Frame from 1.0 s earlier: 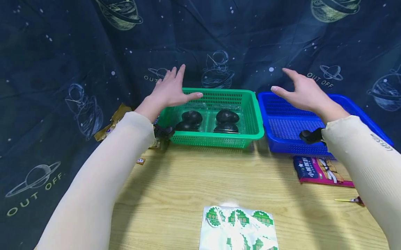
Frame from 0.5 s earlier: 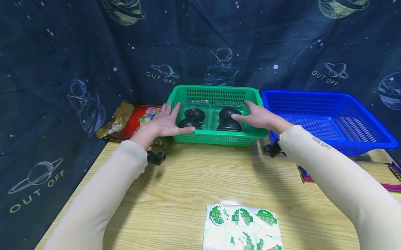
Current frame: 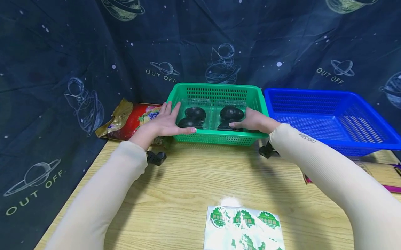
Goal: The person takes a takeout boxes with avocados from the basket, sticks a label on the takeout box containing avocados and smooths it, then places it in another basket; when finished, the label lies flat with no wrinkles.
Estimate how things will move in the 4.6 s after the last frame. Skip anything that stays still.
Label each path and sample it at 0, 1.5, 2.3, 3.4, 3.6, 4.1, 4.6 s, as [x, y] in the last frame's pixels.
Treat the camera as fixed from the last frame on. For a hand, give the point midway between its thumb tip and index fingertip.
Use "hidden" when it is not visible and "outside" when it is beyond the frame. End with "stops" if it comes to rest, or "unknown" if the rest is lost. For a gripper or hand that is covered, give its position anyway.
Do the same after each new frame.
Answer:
clear plastic takeout box with two avocados: [231, 117] [232, 114] [261, 136] [254, 172] stops
right hand: [232, 115] [233, 105] [278, 129] [267, 170] stops

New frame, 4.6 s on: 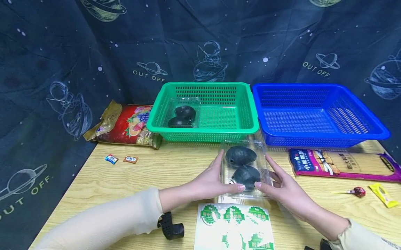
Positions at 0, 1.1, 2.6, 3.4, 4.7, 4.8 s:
right hand: [255, 167] [251, 150] [253, 155] [233, 218] [208, 208] [206, 208]

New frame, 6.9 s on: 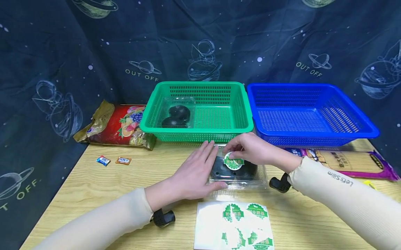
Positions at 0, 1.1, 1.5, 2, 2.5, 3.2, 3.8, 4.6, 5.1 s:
right hand: [220, 155] [228, 162] [220, 174] [217, 177] [222, 172] [230, 183] [215, 178] [234, 178] [235, 176]

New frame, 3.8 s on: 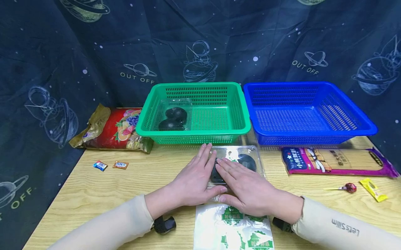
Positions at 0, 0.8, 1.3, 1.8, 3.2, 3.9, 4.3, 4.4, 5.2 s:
right hand: [212, 180] [232, 180] [233, 178] unknown

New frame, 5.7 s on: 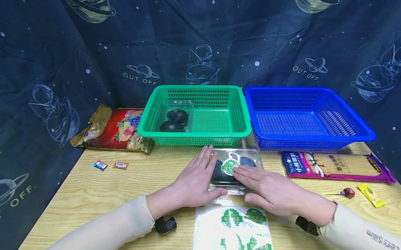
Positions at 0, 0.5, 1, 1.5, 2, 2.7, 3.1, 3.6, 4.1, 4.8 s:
right hand: [232, 184] [216, 177] [221, 175] [215, 173] [216, 178] [212, 179] [226, 181] [226, 181] [231, 182] [246, 165]

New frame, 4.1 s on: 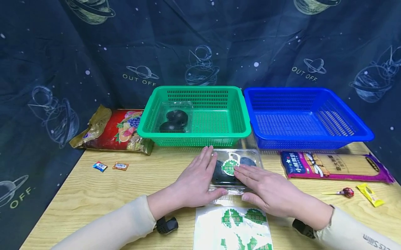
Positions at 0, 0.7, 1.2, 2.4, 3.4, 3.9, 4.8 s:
clear plastic takeout box with two avocados: [233, 171] [234, 171] [233, 173] [238, 175] [241, 176] [241, 176] [251, 178]
round green and white label sticker: [231, 167] [233, 168] [233, 167] [238, 170] [238, 170] [239, 169] [251, 171]
left hand: [216, 170] [216, 167] [214, 166] [222, 176] [223, 176] [224, 176] [252, 123]
right hand: [231, 183] [246, 166] [248, 162] unknown

